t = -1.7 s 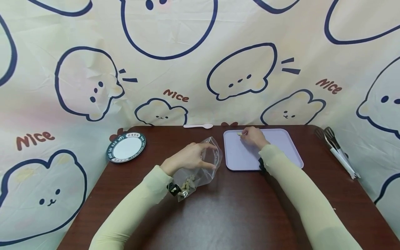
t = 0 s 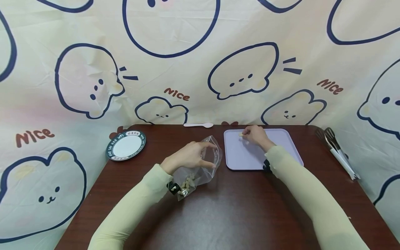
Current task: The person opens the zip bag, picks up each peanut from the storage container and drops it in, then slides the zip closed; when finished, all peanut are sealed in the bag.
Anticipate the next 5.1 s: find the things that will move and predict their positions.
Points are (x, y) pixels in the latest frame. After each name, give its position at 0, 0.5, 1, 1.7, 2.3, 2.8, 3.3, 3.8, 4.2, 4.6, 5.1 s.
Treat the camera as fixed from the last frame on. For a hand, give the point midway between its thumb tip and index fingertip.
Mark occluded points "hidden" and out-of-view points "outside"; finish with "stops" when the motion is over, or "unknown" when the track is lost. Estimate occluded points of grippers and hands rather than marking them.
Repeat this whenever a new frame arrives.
clear plastic zip bag with peanuts: (199, 172) (198, 172) (199, 172) (198, 172) (196, 168) (196, 161) (198, 158) (200, 154) (204, 152) (206, 151) (207, 146)
peanut in shell: (241, 135) (236, 140) (225, 151) (219, 155) hidden hidden hidden hidden hidden hidden hidden
left hand: (212, 157) (212, 157) (213, 157) (213, 157) (210, 151) (206, 140) (204, 132) (197, 125) (182, 118) (185, 124) (182, 122)
right hand: (239, 136) (234, 142) (224, 152) (212, 157) (218, 155) (216, 160) (211, 157) (219, 144) (223, 139) (226, 135) (229, 131)

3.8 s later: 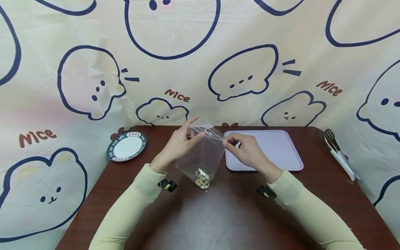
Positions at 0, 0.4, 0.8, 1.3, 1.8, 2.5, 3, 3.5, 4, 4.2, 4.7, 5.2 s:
clear plastic zip bag with peanuts: (201, 155) (204, 152) (206, 151) (208, 146) (210, 145) (213, 147) (213, 149) stops
left hand: (198, 125) (183, 119) (185, 125) (183, 123) (186, 121) (205, 120) (221, 130) (220, 131) (220, 132) (220, 132) (218, 132) (209, 132)
right hand: (219, 144) (223, 139) (226, 136) (229, 132) (228, 129) (226, 131) stops

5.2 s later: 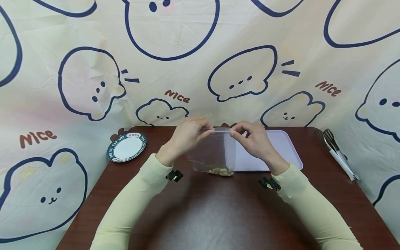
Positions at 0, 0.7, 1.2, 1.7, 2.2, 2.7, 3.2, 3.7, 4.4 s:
left hand: (208, 132) (208, 133) (204, 132) (192, 133) (186, 130) (185, 129) (208, 126) (219, 132) (219, 133)
right hand: (226, 132) (228, 131) (228, 132) (234, 132) (235, 131) (234, 130) (230, 131) stops

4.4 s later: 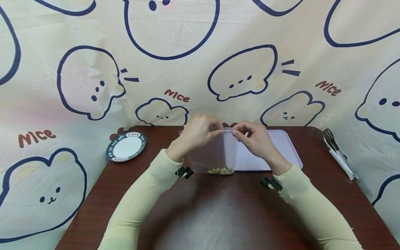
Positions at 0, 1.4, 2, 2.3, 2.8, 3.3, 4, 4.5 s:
clear plastic zip bag with peanuts: (211, 150) (211, 150) (212, 150) (213, 149) (212, 150) (205, 152) (203, 157) (201, 156)
left hand: (218, 132) (221, 132) (205, 131) (194, 131) (184, 132) (177, 133) (177, 129) (178, 127)
right hand: (228, 132) (227, 132) (229, 131) (232, 130) (234, 131) (230, 136) (223, 138) (220, 149)

